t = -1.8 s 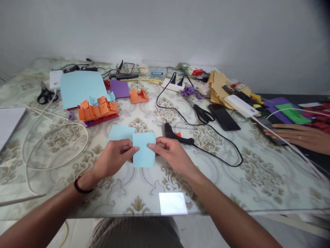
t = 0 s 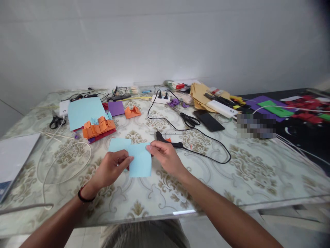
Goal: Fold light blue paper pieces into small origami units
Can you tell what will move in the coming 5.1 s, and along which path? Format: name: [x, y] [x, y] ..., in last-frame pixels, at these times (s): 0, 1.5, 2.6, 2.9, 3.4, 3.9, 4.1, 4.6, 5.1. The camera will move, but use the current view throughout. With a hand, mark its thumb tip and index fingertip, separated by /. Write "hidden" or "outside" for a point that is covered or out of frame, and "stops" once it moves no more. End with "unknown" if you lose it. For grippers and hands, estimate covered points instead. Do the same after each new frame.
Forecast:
light blue folded paper piece: [140, 160] [135, 150] [133, 166] [135, 161] [137, 155] [141, 172] [142, 176] [140, 179] [127, 160]
left hand: [133, 157]/[126, 167] [130, 151]/[125, 159] [125, 154]/[131, 159] [131, 154]/[131, 157] [133, 157]/[134, 156] [137, 162]/[137, 165] [138, 165]/[137, 171] [138, 163]/[135, 171] [116, 145]/[114, 153]
right hand: [146, 145]/[153, 155] [137, 157]/[148, 162] [142, 152]/[139, 150] [142, 154]/[143, 154] [142, 156]/[142, 153] [140, 158]/[142, 163] [139, 161]/[142, 167] [136, 167]/[143, 172] [150, 149]/[152, 156]

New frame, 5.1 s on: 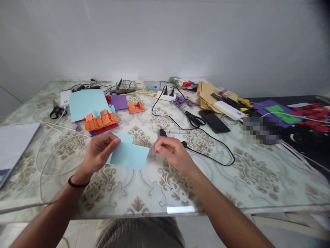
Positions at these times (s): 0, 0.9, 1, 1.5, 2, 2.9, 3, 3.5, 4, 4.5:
light blue folded paper piece: [130, 156] [140, 168] [139, 169] [133, 160] [140, 165] [139, 148] [139, 147] [136, 156] [141, 147] [141, 149]
left hand: [120, 139]/[117, 148] [138, 159]/[139, 161] [138, 162]/[139, 164] [129, 152]/[130, 156] [136, 163]/[138, 164] [135, 149]/[132, 157] [133, 147]/[131, 155] [134, 150]/[122, 157] [135, 153]/[135, 147] [131, 149]/[135, 147]
right hand: [155, 146]/[156, 153] [143, 160]/[143, 161] [143, 163]/[143, 163] [153, 151]/[154, 152] [144, 163]/[144, 164] [148, 144]/[150, 142] [149, 144]/[150, 139] [138, 163]/[136, 141] [150, 142]/[153, 149] [152, 143]/[149, 143]

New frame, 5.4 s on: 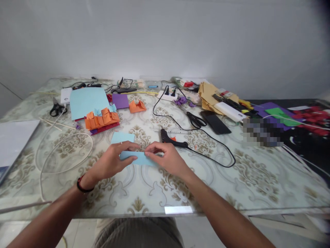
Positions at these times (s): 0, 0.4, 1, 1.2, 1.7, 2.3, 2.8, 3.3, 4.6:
left hand: [136, 156]/[140, 150] [140, 160]/[142, 162] [130, 149]/[130, 152] [138, 157]/[139, 159] [131, 151]/[133, 155] [135, 162]/[143, 144] [139, 166]/[145, 151] [135, 154]/[139, 152] [132, 153]/[141, 148]
right hand: [145, 154]/[145, 154] [144, 160]/[143, 161] [156, 147]/[155, 145] [146, 155]/[144, 156] [151, 153]/[151, 155] [149, 149]/[150, 151] [147, 150]/[150, 152] [155, 141]/[145, 145] [150, 153]/[144, 148]

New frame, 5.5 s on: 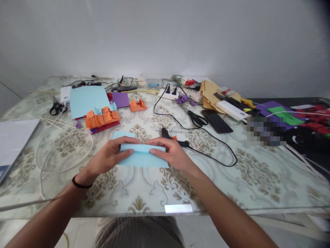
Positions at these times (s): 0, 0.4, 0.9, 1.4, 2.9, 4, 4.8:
light blue folded paper piece: [143, 155] [139, 156] [140, 156] [137, 161] [137, 169] [139, 175] [140, 181]
left hand: [134, 150]/[138, 143] [135, 148]/[135, 142] [140, 150]/[138, 140] [144, 155]/[138, 158] [143, 159]/[135, 164] [143, 156]/[139, 164] [143, 159]/[141, 165]
right hand: [149, 150]/[145, 144] [145, 159]/[148, 154] [142, 154]/[143, 149] [138, 161]/[141, 151] [141, 157]/[148, 161] [142, 156]/[150, 161] [142, 153]/[149, 160]

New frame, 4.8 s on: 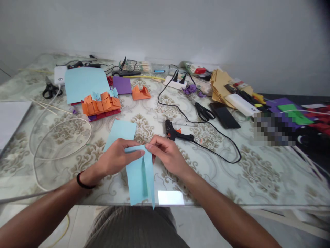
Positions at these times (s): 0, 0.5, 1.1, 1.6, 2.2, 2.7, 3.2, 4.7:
light blue folded paper piece: [140, 174] [139, 163] [138, 151] [141, 156] [141, 160] [141, 159] [142, 159] [142, 162]
left hand: [144, 151]/[142, 157] [142, 142]/[131, 151] [135, 137]/[130, 143] [137, 143]/[130, 145] [140, 153]/[138, 150] [140, 152]/[127, 158] [144, 152]/[132, 159] [145, 150]/[129, 158]
right hand: [145, 145]/[151, 153] [141, 149]/[151, 155] [142, 149]/[149, 154] [146, 151]/[150, 153] [150, 152]/[151, 153] [151, 148]/[152, 148] [149, 144]/[150, 144] [147, 145]/[149, 148]

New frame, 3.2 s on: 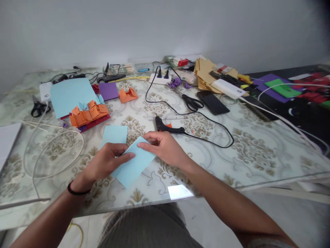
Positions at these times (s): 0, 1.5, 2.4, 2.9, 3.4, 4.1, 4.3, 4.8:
light blue folded paper piece: [134, 162] [133, 164] [132, 163] [134, 165] [131, 171] [134, 165] [135, 162] [139, 147]
left hand: [134, 154]/[125, 163] [135, 152]/[121, 163] [133, 149]/[117, 161] [135, 148]/[129, 157] [134, 149]/[122, 162] [136, 153]/[130, 161] [136, 154]/[133, 159] [130, 146]/[125, 151]
right hand: [137, 146]/[140, 146] [134, 147]/[139, 150] [150, 128]/[149, 135] [136, 148]/[140, 153] [131, 153]/[138, 155] [135, 143]/[138, 145] [139, 139]/[142, 141] [149, 128]/[151, 130]

